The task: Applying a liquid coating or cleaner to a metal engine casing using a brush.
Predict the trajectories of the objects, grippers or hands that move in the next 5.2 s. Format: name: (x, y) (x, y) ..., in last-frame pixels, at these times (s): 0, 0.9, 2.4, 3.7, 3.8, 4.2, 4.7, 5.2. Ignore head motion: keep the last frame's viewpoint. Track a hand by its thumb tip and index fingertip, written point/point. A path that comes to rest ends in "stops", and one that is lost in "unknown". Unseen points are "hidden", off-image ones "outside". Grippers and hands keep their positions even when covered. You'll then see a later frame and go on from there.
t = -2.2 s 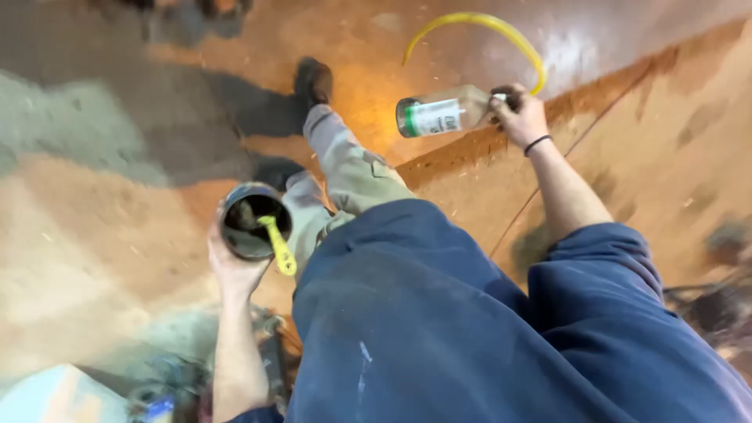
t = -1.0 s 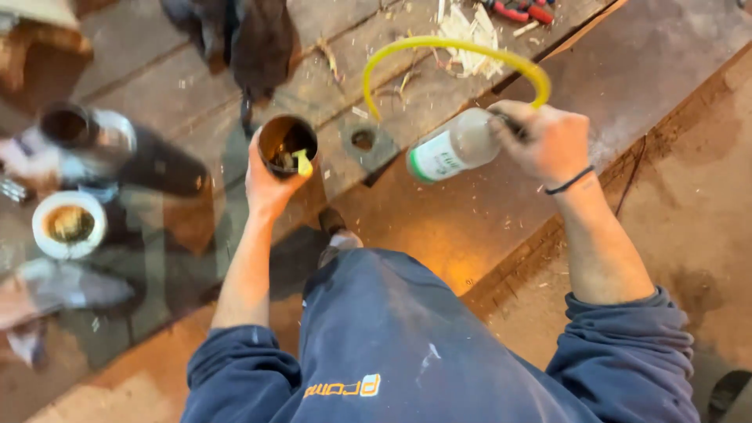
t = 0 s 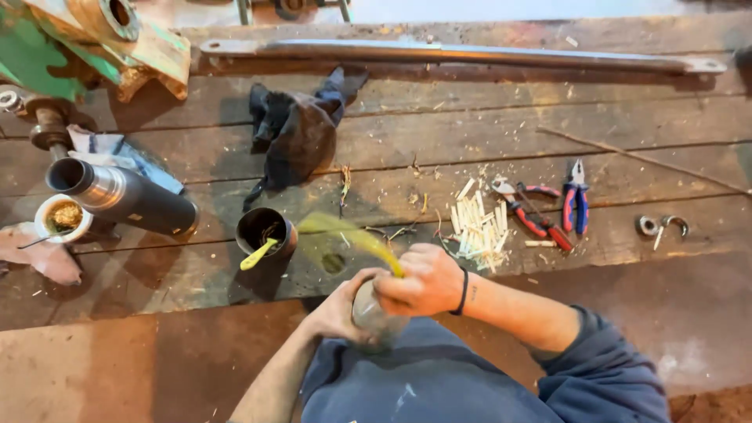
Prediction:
clear plastic bottle with green and white label: (376, 313) (358, 207) (267, 297) (167, 243) (169, 240) (171, 226) (185, 219) (208, 215)
yellow hose with bottle cap: (350, 233) (383, 177) (394, 158) (373, 170) (371, 170) (366, 174) (374, 175) (361, 178)
left hand: (375, 342)/(389, 275) (369, 236)/(351, 179) (300, 323)/(229, 284) (197, 267)/(218, 207) (204, 242)/(224, 203) (213, 245)/(243, 194) (206, 242)/(231, 209) (207, 230)/(256, 198)
right hand: (380, 287)/(388, 278) (376, 191)/(384, 173) (445, 191)/(446, 203) (414, 242)/(412, 236) (412, 241)/(410, 235) (411, 248)/(407, 240) (417, 252)/(414, 243) (412, 258)/(408, 252)

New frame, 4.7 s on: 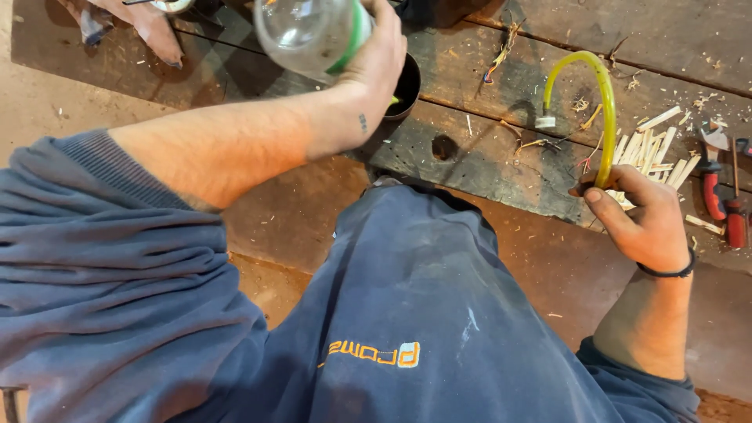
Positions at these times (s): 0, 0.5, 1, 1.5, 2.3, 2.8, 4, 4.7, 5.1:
clear plastic bottle with green and white label: (320, 35) (345, 38) (321, 109) (259, 242) (149, 310) (202, 293) (287, 251) (228, 286) (222, 292)
yellow hose with bottle cap: (592, 60) (570, 58) (706, 44) (274, 143) (226, 359) (295, 217) (284, 233) (253, 259) (239, 270)
left hand: (336, 76)/(376, 39) (339, 59)/(407, 33) (340, 148)/(297, 67) (293, 259)/(217, 210) (198, 317)/(119, 304) (226, 311)/(183, 285) (296, 250)/(278, 251) (237, 279)/(205, 273) (238, 293)/(204, 279)
right hand: (591, 193)/(589, 177) (576, 196)/(574, 186) (597, 223)/(589, 208) (416, 303)/(406, 286) (226, 316)/(212, 262) (343, 260)/(348, 249) (290, 214)/(278, 215) (234, 254)/(229, 247) (224, 267)/(217, 262)

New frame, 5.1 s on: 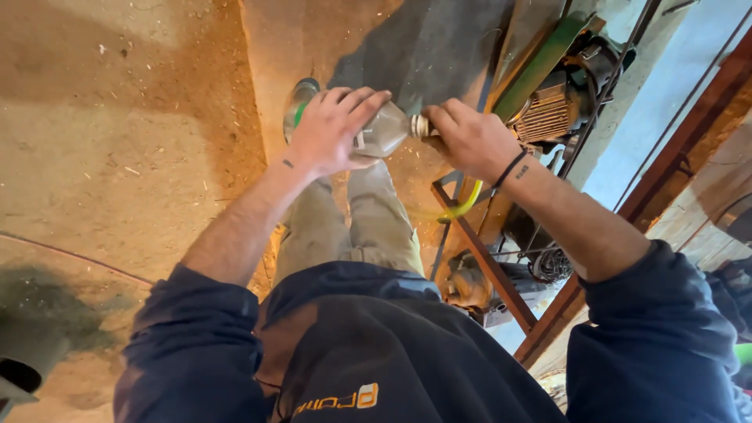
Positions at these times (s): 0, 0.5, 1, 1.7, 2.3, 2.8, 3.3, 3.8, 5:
clear plastic bottle with green and white label: (362, 127) (364, 124) (383, 162) (362, 154) (385, 149) (402, 132) (565, 29) hidden hidden
yellow hose with bottle cap: (465, 206) (462, 182) (463, 221) (464, 269) (493, 129) (509, 157) (470, 88) (532, 25) hidden
left hand: (372, 160)/(386, 89) (375, 161)/(403, 100) (376, 188)/(409, 119) (393, 190)/(429, 164) (342, 165)/(336, 105) (358, 106)/(362, 70) (475, 32)/(463, 7) (405, 78)/(398, 67) (638, 359)/(706, 354)
right hand: (431, 141)/(429, 115) (434, 133)/(435, 114) (434, 179)/(437, 148) (444, 180)/(441, 181) (452, 200)/(469, 179) (462, 186)/(471, 167) (538, 85)/(518, 84) (550, 37)/(546, 40) (418, 383)/(419, 377)

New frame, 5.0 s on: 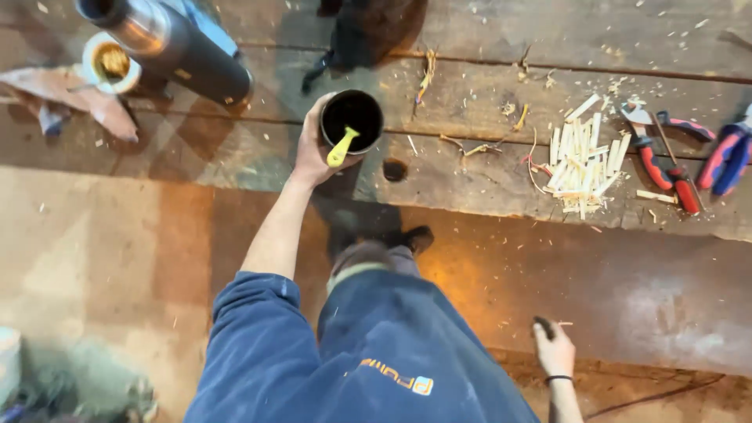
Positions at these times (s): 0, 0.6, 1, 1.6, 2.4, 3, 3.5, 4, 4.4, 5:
open metal tin can: (350, 122) outside outside outside outside outside outside outside outside outside
yellow-handled paintbrush: (344, 143) outside outside outside outside outside outside outside outside outside
left hand: (365, 153)/(329, 95) outside outside outside outside outside outside outside outside outside
right hand: (537, 324)/(540, 315) (747, 209)/outside outside outside outside outside unknown

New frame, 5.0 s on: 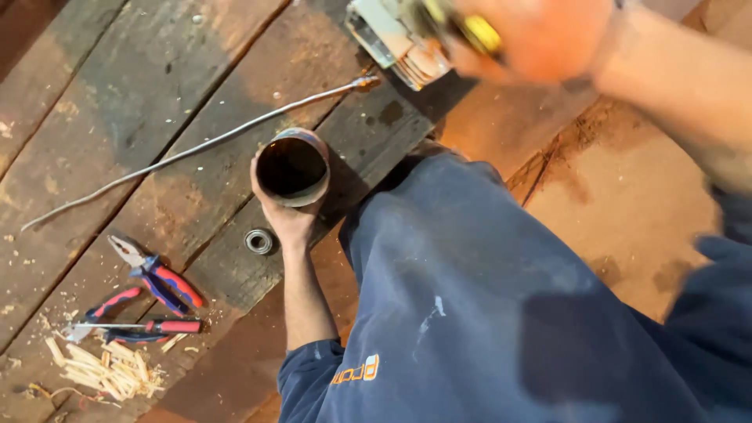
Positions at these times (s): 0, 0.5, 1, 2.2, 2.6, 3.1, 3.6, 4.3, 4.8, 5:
open metal tin can: (294, 168) (294, 165) (295, 166) (321, 152) (320, 149) (328, 145) (338, 144) (388, 165) (430, 173) (447, 178)
yellow-handled paintbrush: (461, 24) (505, 28) (487, 61) hidden outside outside outside outside outside outside
left hand: (328, 183)/(256, 158) (322, 197)/(252, 176) (327, 193)/(251, 161) (355, 177)/(277, 133) (350, 178)/(275, 129) (358, 171)/(282, 121) (370, 168)/(294, 125) (412, 174)/(325, 145) (448, 180)/(367, 172) (459, 182)/(380, 175)
right hand: (467, 68)/(480, 48) (502, 38)/(505, 17) (507, 88)/(516, 65) unknown

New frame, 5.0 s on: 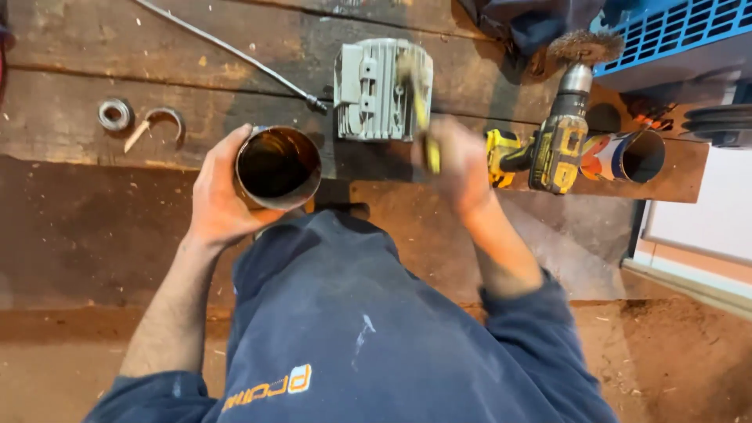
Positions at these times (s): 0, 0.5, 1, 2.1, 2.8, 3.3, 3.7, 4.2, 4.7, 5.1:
open metal tin can: (278, 168) (282, 127) (298, 110) (216, 115) stops
yellow-handled paintbrush: (421, 108) (428, 155) (381, 165) (434, 150) (435, 146) (454, 97) (462, 98) (424, 108) (425, 160) (441, 150)
left hand: (294, 199)/(243, 129) (301, 167)/(255, 87) (308, 152)/(292, 72) (240, 155)/(156, 137) (386, 125)/(394, 33) (361, 132)/(354, 35) (373, 129)/(359, 32) (369, 133)/(357, 39) (366, 131)/(352, 35) (366, 131)/(350, 35)
right hand: (423, 136)/(427, 126) (431, 170)/(434, 158) (414, 175)/(425, 169) (430, 163)/(442, 156) (432, 165)/(440, 159) (460, 115)/(470, 108) (476, 88)/(488, 85) (431, 151)/(435, 146) (436, 187)/(439, 184) (444, 191)/(450, 181)

